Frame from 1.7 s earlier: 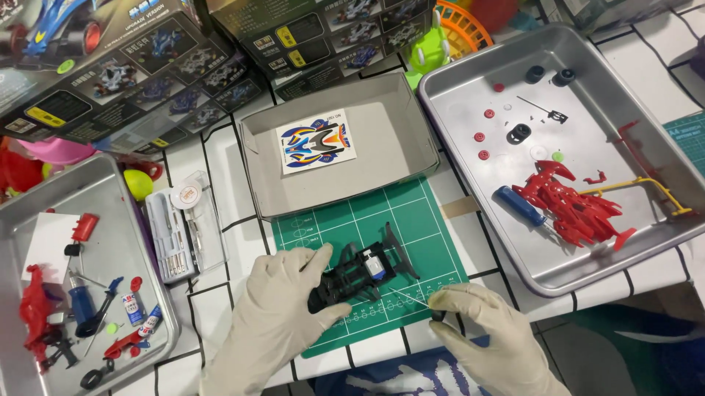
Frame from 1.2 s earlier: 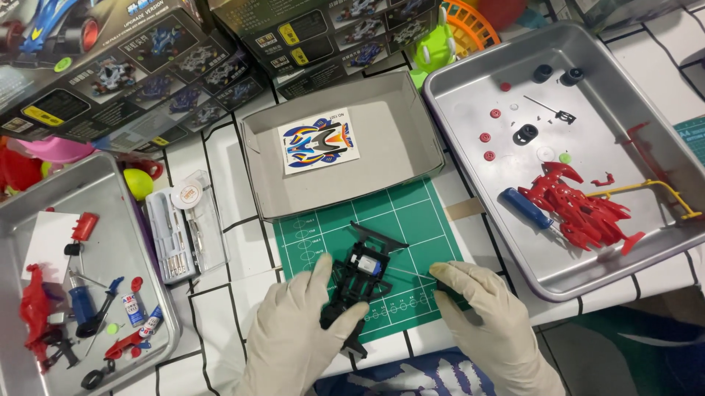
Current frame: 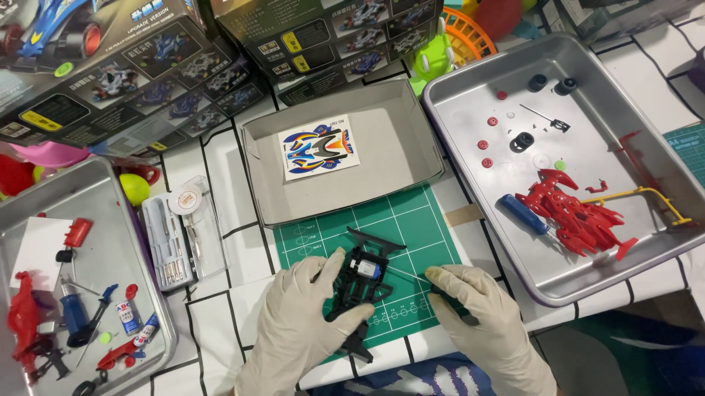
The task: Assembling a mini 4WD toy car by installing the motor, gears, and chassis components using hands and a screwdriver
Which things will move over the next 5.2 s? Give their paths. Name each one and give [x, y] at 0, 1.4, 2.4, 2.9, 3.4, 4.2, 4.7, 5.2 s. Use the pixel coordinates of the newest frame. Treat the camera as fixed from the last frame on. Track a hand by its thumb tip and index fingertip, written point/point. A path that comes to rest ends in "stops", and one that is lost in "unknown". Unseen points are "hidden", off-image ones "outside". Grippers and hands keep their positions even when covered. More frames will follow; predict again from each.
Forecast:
metal axle with black wheel attached: [425, 282] [399, 272] [399, 273] [407, 272] [405, 273] [404, 270] stops
left hand: [369, 310]/[339, 251] [371, 315]/[344, 257] [534, 153]/[561, 150] [554, 159]/[553, 164] [407, 230]/[413, 222] [358, 260]/[358, 253] [359, 256]/[364, 254] [361, 258]/[359, 250]
right hand: [431, 295]/[429, 272] [405, 287]/[405, 264] [407, 284]/[407, 260] [414, 284]/[415, 258] [410, 283]/[409, 258] [414, 281]/[409, 253] [416, 280]/[410, 252] [418, 276]/[410, 249]

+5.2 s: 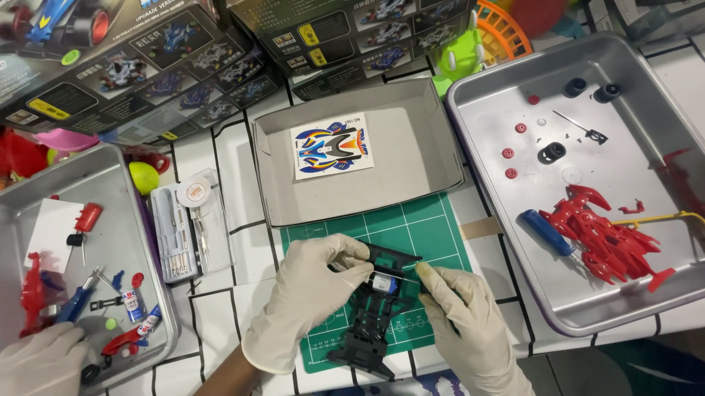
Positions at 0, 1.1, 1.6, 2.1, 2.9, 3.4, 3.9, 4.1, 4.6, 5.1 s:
metal axle with black wheel attached: [415, 283] [415, 282] [412, 284] [412, 282] [409, 275] [411, 271] stops
left hand: [371, 271]/[369, 261] [368, 271]/[370, 261] [365, 277]/[370, 264] [368, 279]/[371, 267] [363, 274]/[365, 265] [364, 279]/[364, 269] [354, 278]/[354, 271] [347, 269]/[351, 263] [350, 275]/[314, 274] [358, 279]/[344, 285]
right hand: [429, 293]/[423, 266] [422, 292]/[425, 268] [421, 295]/[424, 276] [418, 296]/[423, 284] [418, 291]/[419, 273] [422, 286]/[422, 260] [421, 287]/[427, 263] [421, 285]/[428, 262] [424, 283]/[427, 268] [421, 282]/[421, 267]

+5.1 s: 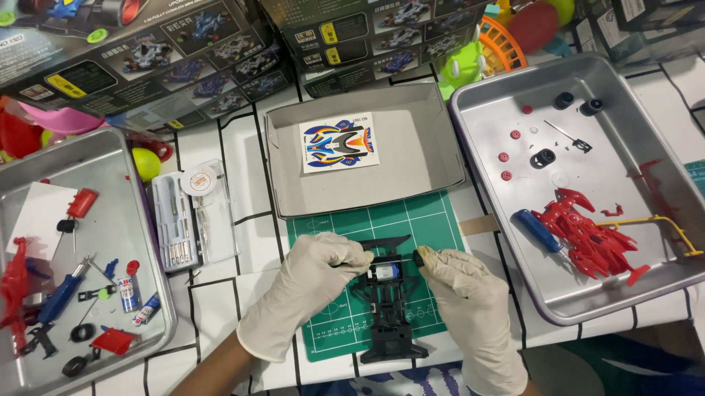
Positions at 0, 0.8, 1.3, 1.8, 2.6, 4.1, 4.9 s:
black toy car chassis: [388, 298] [388, 298] [388, 298] [388, 298] [388, 303] [358, 278] [362, 282]
metal axle with black wheel attached: [413, 259] [408, 259] [407, 260] [407, 260] [404, 263] [385, 302] [383, 308]
small green gear: hidden [368, 271] [366, 272] [363, 271] [369, 270] [389, 260] [388, 267]
black toy wheel: [542, 158] [542, 158] [542, 158] [542, 158] [542, 158] [567, 176] [401, 241]
left hand: [365, 269]/[353, 273] [368, 285]/[369, 262] [367, 282]/[369, 260] [364, 276]/[368, 261] [364, 296]/[370, 261] [365, 327]/[353, 253] [389, 308]/[377, 251]
right hand: [424, 274]/[426, 258] [415, 276]/[420, 252] [415, 272]/[417, 255] [414, 274]/[418, 253] [411, 275]/[414, 254] [579, 206]/[572, 193] [402, 254]/[399, 245]

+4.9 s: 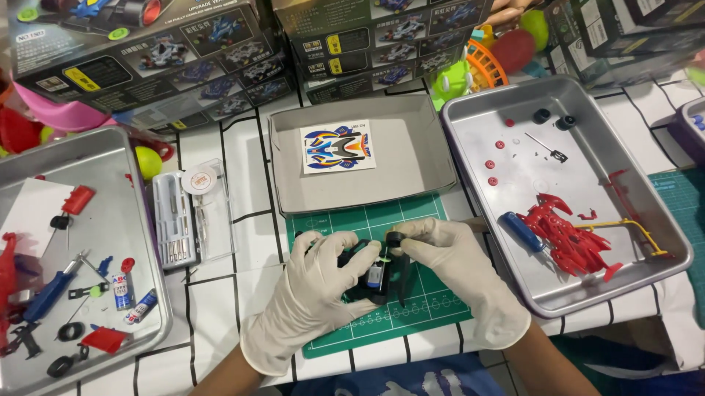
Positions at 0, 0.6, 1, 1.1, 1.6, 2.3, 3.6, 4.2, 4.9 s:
metal axle with black wheel attached: [378, 298] [377, 297] [377, 297] [378, 296] [378, 297] [376, 299] [376, 297] [380, 298] [400, 288]
small green gear: [382, 260] [388, 259] [385, 258] [385, 257] [381, 254] [374, 257] [374, 257] [377, 258] [395, 251]
black toy wheel: [393, 239] [389, 240] [387, 239] [387, 239] [384, 239] [376, 241] [371, 243] [375, 248] [406, 245]
left hand: [383, 300]/[373, 243] [388, 285]/[375, 246] [377, 296]/[371, 245] [377, 296]/[370, 245] [385, 312]/[366, 244] [378, 324]/[361, 246] [364, 311]/[361, 250] [367, 309]/[361, 246] [353, 316]/[330, 240]
right hand: [396, 247]/[393, 238] [393, 249]/[389, 237] [393, 247]/[388, 236] [392, 248]/[387, 236] [390, 250]/[381, 237] [370, 313]/[373, 242] [367, 308]/[364, 233] [371, 304]/[369, 235] [458, 302]/[467, 235]

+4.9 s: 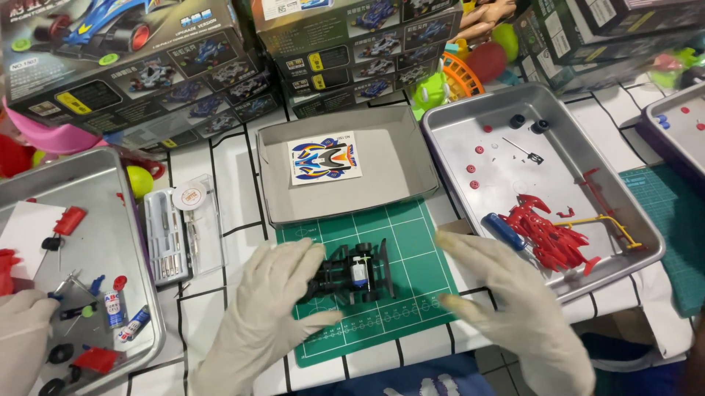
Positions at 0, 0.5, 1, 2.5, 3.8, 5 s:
black toy car chassis: [339, 275] [369, 276] stops
black toy wheel: [517, 121] [517, 121] [517, 121] [517, 121] [525, 123] [331, 342]
left hand: [344, 320]/[318, 247] [328, 323]/[297, 262] [334, 326]/[315, 257] [324, 315]/[308, 265] [319, 305]/[296, 266] [335, 354]/[339, 314]
right hand: [442, 299]/[446, 234] [545, 251]/[553, 212] [583, 186]/[577, 174] [542, 116]/[521, 113] [527, 126]/[517, 115] [379, 352]/[380, 331]

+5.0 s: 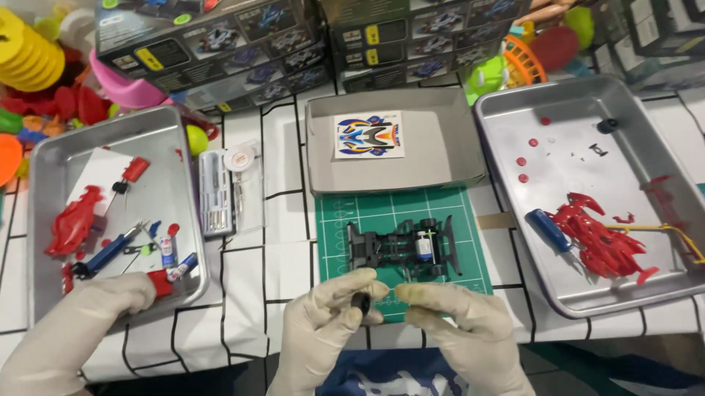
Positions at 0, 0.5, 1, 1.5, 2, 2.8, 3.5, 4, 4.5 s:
metal axle with black wheel attached: [436, 270] [436, 270] [436, 270] [436, 270] [436, 270] [436, 270] [451, 243] stops
small green gear: [430, 233] [430, 233] [430, 233] [430, 233] [430, 233] [430, 233] [427, 217] [419, 218] [419, 216]
black toy wheel: [428, 224] [428, 224] [428, 224] [428, 224] [428, 224] [428, 224] [422, 209] [415, 212] [414, 212]
black toy wheel: [361, 301] [364, 294] [374, 300] [388, 308] [365, 327] [449, 314] [446, 307] [430, 313] [435, 301]
thin metal axle rod: hidden [380, 315] [385, 316] [393, 313] [403, 313] [418, 314] [416, 293] [407, 296] [412, 284]
left hand: [365, 311]/[371, 277] [367, 310]/[372, 276] [372, 317]/[374, 281] [374, 311]/[384, 284] [366, 343]/[358, 289] [361, 292]/[362, 220] [387, 296]/[372, 242] [395, 310]/[368, 251] [414, 314]/[373, 263]
right hand: [406, 318]/[410, 298] [404, 322]/[385, 319] [398, 327]/[386, 309] [402, 313]/[393, 327] [430, 349]/[406, 303] [446, 328]/[444, 301] [436, 314]/[448, 298] [423, 315]/[430, 301] [429, 309]/[437, 290]

